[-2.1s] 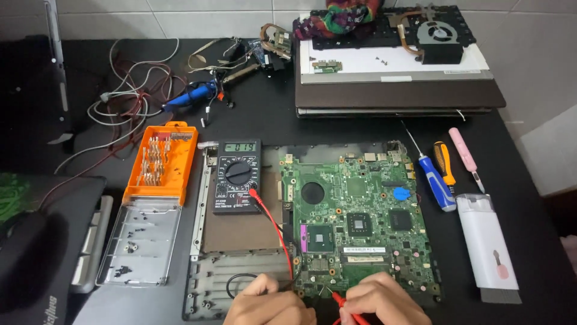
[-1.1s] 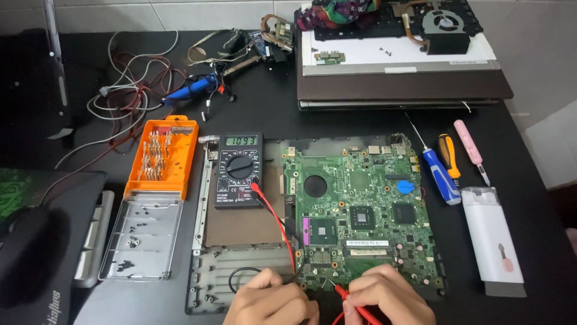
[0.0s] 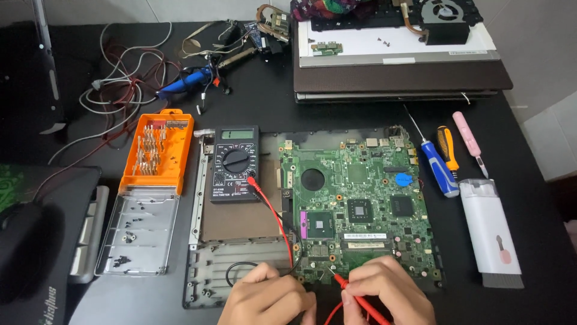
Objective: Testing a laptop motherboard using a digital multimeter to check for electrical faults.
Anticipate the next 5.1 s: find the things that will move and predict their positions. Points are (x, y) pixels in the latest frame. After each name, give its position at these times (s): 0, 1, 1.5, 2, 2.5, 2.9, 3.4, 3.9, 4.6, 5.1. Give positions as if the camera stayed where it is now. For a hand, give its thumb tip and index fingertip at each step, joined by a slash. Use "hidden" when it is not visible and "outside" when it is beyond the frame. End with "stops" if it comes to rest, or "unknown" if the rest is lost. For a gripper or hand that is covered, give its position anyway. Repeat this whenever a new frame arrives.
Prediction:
red multimeter probe: (359, 297) (360, 301) (361, 304) (360, 306) stops
black multimeter probe: (311, 288) (311, 287) (313, 291) (311, 296) (311, 296) (311, 298) (310, 300) (303, 312) (300, 317) (297, 319)
left hand: (304, 287)/(308, 309) (310, 286)/(311, 303) (307, 290)/(306, 312) (306, 295)/(305, 318) (308, 296)/(309, 316) (306, 293)/(305, 318) (307, 293)/(305, 318) (304, 292)/(305, 316) (303, 292)/(303, 321) (304, 291)/(303, 315)
right hand: (348, 282)/(348, 302) (347, 283)/(347, 302) (352, 284)/(351, 309) (349, 287)/(348, 312) (349, 286)/(349, 312) (349, 288)/(350, 314) stops

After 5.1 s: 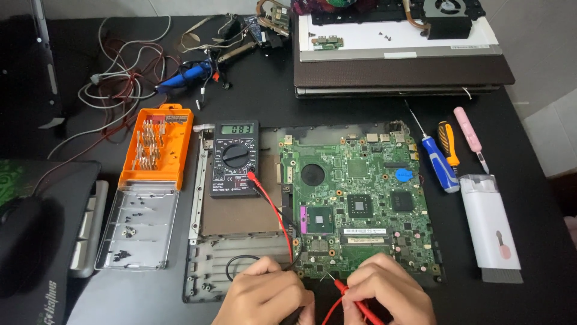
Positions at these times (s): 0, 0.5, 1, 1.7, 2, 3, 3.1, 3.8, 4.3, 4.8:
right hand: (350, 285)/(351, 311) (348, 283)/(349, 315) (347, 280)/(347, 306) (347, 280)/(349, 307) (346, 281)/(349, 308) (348, 280)/(346, 306) (348, 279)/(349, 305) (348, 280)/(346, 305) (345, 280)/(346, 303) (337, 280)/(335, 298)

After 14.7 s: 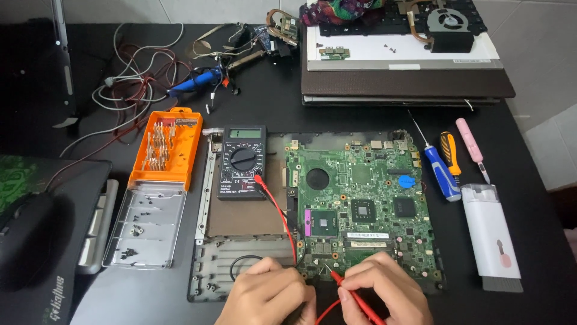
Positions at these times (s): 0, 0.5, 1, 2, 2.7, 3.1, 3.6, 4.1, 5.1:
black digital multimeter: (243, 162) (243, 162) (243, 162) (243, 162) (243, 162) (243, 162) (243, 162) (248, 158) (210, 18)
red multimeter probe: (356, 297) (356, 297) (356, 297) (355, 296) (352, 295) (331, 297) (320, 229) (274, 160) (249, 31)
black multimeter probe: (298, 309) (297, 309) (296, 308) (300, 308) (308, 287) (303, 285) (303, 213) (259, 151) hidden
left hand: (301, 280)/(303, 303) (303, 275)/(292, 303) (299, 277)/(300, 301) (311, 276)/(304, 298) (328, 300)/(321, 293) (331, 297)/(332, 308) (252, 229)/(244, 186) (247, 205)/(242, 104) (212, 57)/outside
right hand: (345, 280)/(343, 297) (347, 280)/(348, 300) (347, 280)/(347, 301) (349, 281)/(342, 297) (341, 285)/(335, 286) (320, 299)/(311, 277) (300, 238)/(310, 253) (261, 147)/(276, 166) (246, 24)/(253, 42)

